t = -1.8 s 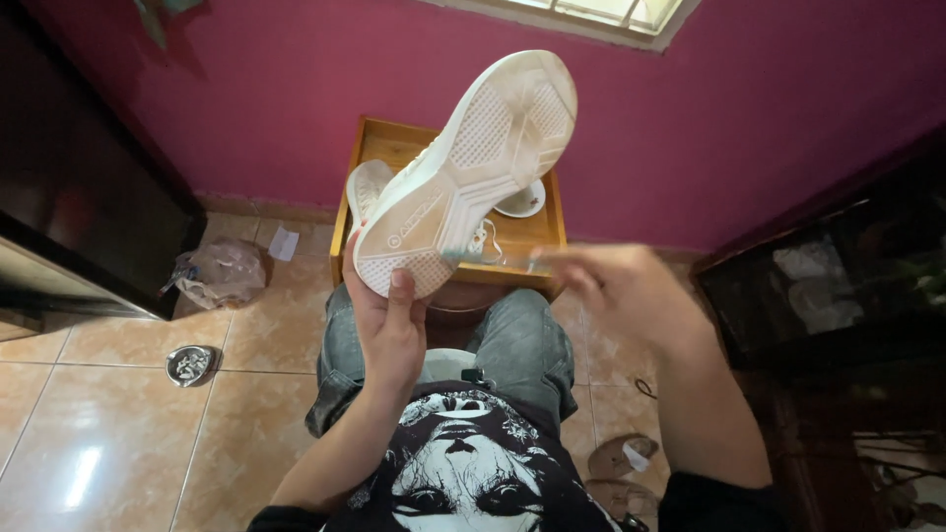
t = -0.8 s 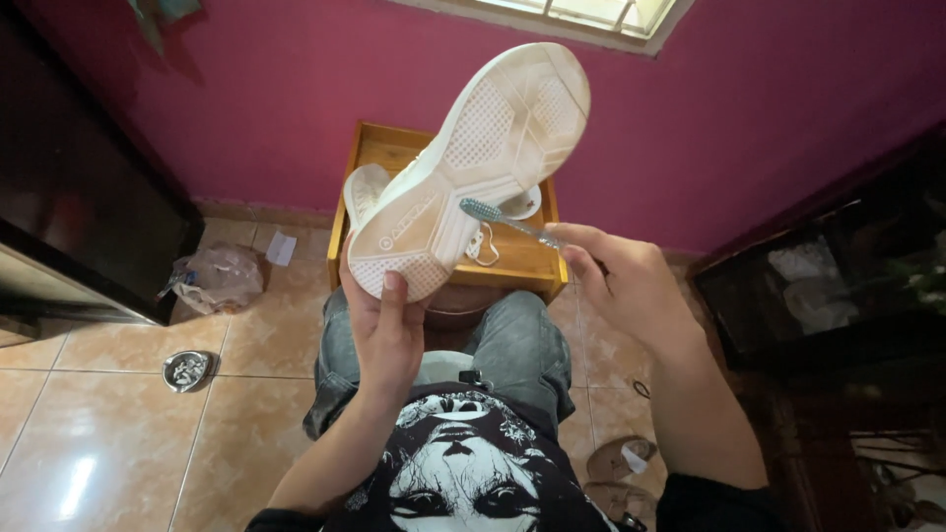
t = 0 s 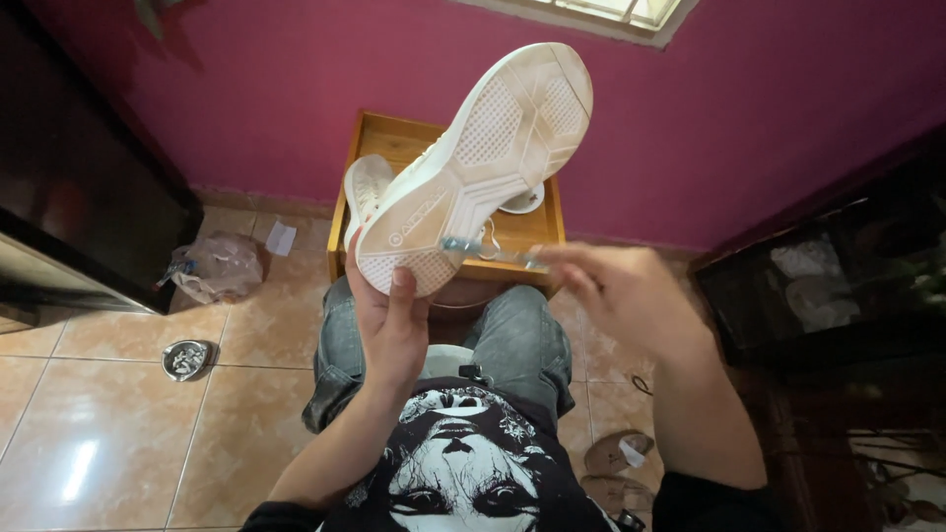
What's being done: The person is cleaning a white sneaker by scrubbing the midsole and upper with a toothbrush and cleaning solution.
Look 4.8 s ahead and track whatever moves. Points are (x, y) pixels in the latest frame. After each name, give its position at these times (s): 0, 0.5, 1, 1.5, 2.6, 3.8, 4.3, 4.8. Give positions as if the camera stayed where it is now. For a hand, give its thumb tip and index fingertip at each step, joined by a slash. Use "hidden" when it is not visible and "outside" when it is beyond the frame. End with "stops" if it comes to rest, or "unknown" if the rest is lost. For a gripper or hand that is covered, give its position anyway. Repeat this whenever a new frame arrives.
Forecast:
teal toothbrush: (500, 254) (507, 240) (515, 226) (503, 253) (496, 266) (559, 205) (487, 238) (482, 233)
left hand: (394, 268)/(347, 228) (395, 271)/(349, 231) (397, 272)/(354, 230) (394, 268)/(348, 228) (400, 273)/(361, 232) (399, 279)/(350, 235) (402, 298)/(341, 252) (411, 291)/(346, 249)
right hand: (562, 276)/(537, 258) (571, 267)/(547, 250) (590, 264)/(558, 239) (573, 273)/(546, 257) (573, 280)/(551, 268) (583, 262)/(576, 231) (522, 287)/(515, 259) (521, 282)/(512, 257)

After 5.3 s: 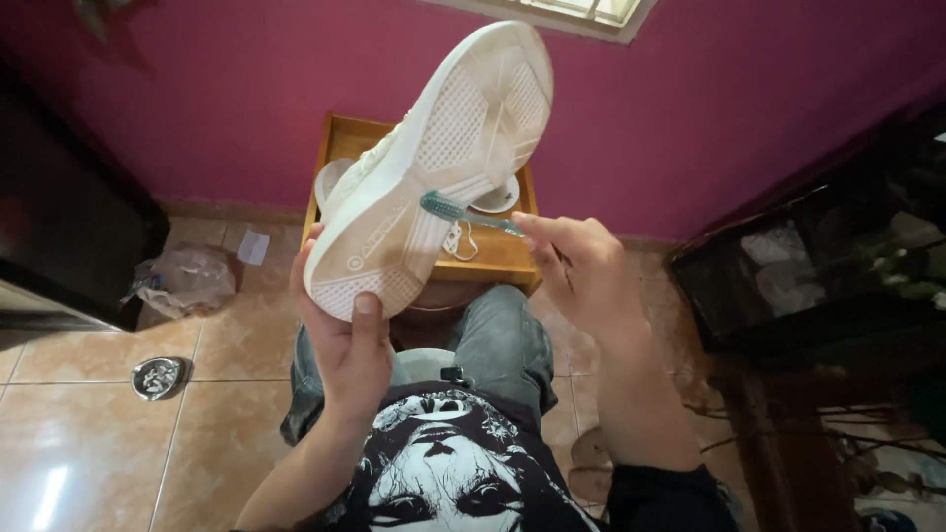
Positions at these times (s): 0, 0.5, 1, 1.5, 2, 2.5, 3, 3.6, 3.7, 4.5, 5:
white sneaker: (432, 171) (438, 178) (424, 165) (424, 160) (449, 164) (450, 175) (455, 181) (442, 177) (461, 181) (439, 160) (434, 161)
teal toothbrush: (477, 219) (481, 217) (479, 232) (511, 240) (544, 275) (515, 248) (505, 245) (506, 245) (499, 227) (489, 260) (494, 244)
left hand: (361, 294)/(300, 246) (368, 295)/(312, 246) (356, 294)/(290, 246) (330, 291)/(276, 238) (334, 300)/(286, 245) (367, 315)/(304, 252) (364, 312)/(309, 250) (366, 304)/(306, 246) (376, 304)/(316, 245) (351, 294)/(306, 251) (353, 291)/(304, 253)
right hand: (534, 241)/(518, 222) (528, 255)/(515, 233) (514, 273)/(503, 249) (534, 284)/(529, 259) (557, 305)/(551, 287) (546, 282)/(540, 260) (550, 271)/(532, 257) (539, 274)/(524, 254) (532, 267)/(520, 245) (527, 292)/(514, 274) (532, 277)/(519, 259)

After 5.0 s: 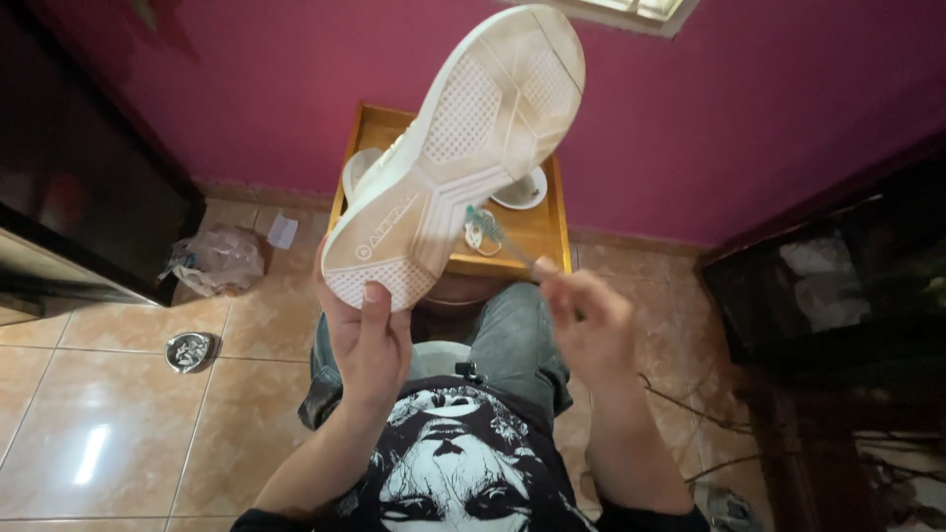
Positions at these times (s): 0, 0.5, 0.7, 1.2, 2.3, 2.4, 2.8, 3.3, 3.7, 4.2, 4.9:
white sneaker: (455, 160) (456, 158) (463, 165) (478, 176) (480, 199) (475, 213) (420, 231) (426, 199) (433, 203) (451, 207) (437, 195)
teal toothbrush: (511, 248) (493, 261) (493, 260) (517, 240) (511, 275) (517, 271) (518, 236) (521, 220) (512, 232) (483, 272) (468, 223)
left hand: (367, 288)/(321, 248) (367, 300)/(319, 253) (369, 292)/(327, 249) (380, 293)/(341, 253) (416, 284)/(369, 236) (429, 283)/(379, 231) (432, 251)/(414, 208) (453, 212)/(440, 176) (474, 223)/(456, 174) (454, 241)/(469, 167) (447, 230)/(452, 160)
right hand: (549, 284)/(537, 265) (535, 299)/(527, 287) (527, 297)/(518, 281) (546, 276)/(546, 271) (529, 306)/(523, 283) (534, 304)/(529, 280) (536, 278)/(527, 259) (532, 262)/(523, 250) (515, 264)/(507, 255) (477, 299)/(478, 287) (480, 219)/(466, 234)

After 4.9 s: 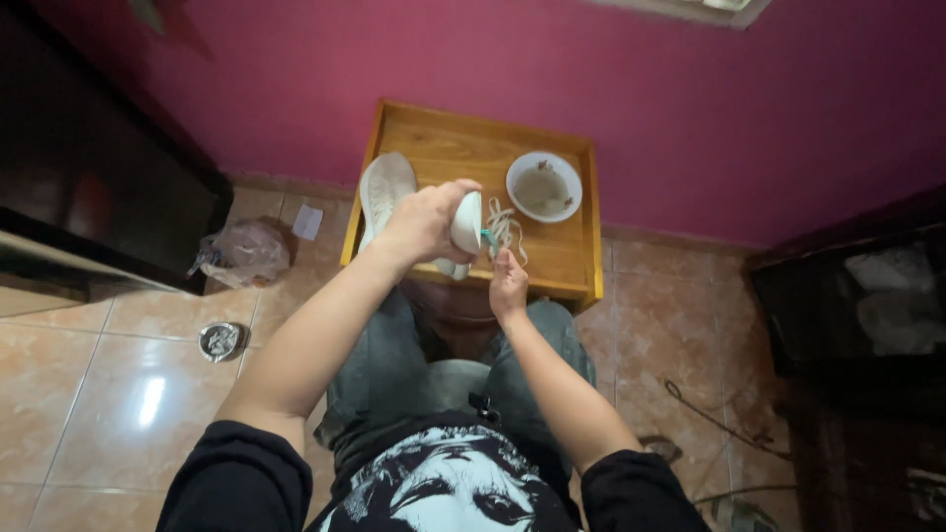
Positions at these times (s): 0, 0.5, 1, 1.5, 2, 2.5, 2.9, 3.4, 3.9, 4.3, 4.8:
white sneaker: (460, 228) (450, 225) (433, 227) (438, 230) (439, 235) (444, 239) stops
teal toothbrush: (494, 248) (485, 252) (459, 251) (454, 235) (474, 233) (477, 247) (477, 251) (478, 250) (476, 263) (472, 261) (475, 246)
left hand: (469, 266)/(477, 188) (460, 265)/(465, 189) (445, 265)/(442, 189) (449, 269)/(442, 191) (446, 274)/(443, 199) (451, 276)/(450, 201) (463, 272)/(459, 196) (466, 276)/(460, 199) (462, 273)/(460, 199) stops
right hand: (507, 246)/(492, 258) (495, 254)/(480, 269) (477, 251)/(465, 264) (480, 228)/(464, 245) (484, 240)/(471, 250) (488, 259)/(476, 270) (488, 269)/(474, 290) (479, 271)/(459, 282) (481, 272)/(469, 295) stops

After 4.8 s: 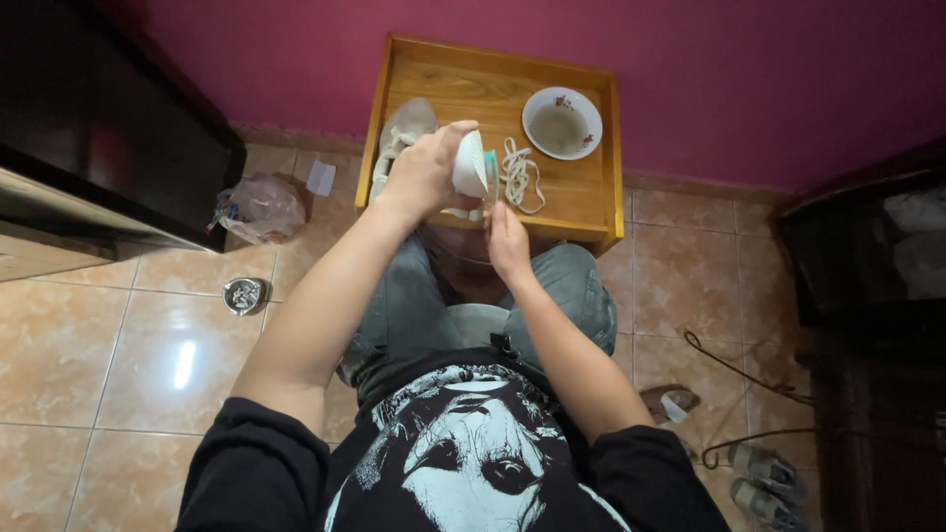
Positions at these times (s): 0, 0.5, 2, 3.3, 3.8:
white sneaker: (466, 170) (465, 169) (469, 163) (460, 158) (463, 145)
teal toothbrush: (492, 180) (490, 195) (490, 164) (489, 205) (505, 172)
left hand: (474, 209)/(473, 130) (472, 207)/(468, 128) (476, 206)/(478, 122) (485, 179)/(459, 108) (441, 143)/(393, 103)
right hand: (500, 206)/(486, 229) (498, 215)/(489, 230) (501, 173)/(493, 196) (495, 215)/(485, 237) (511, 196)/(501, 200)

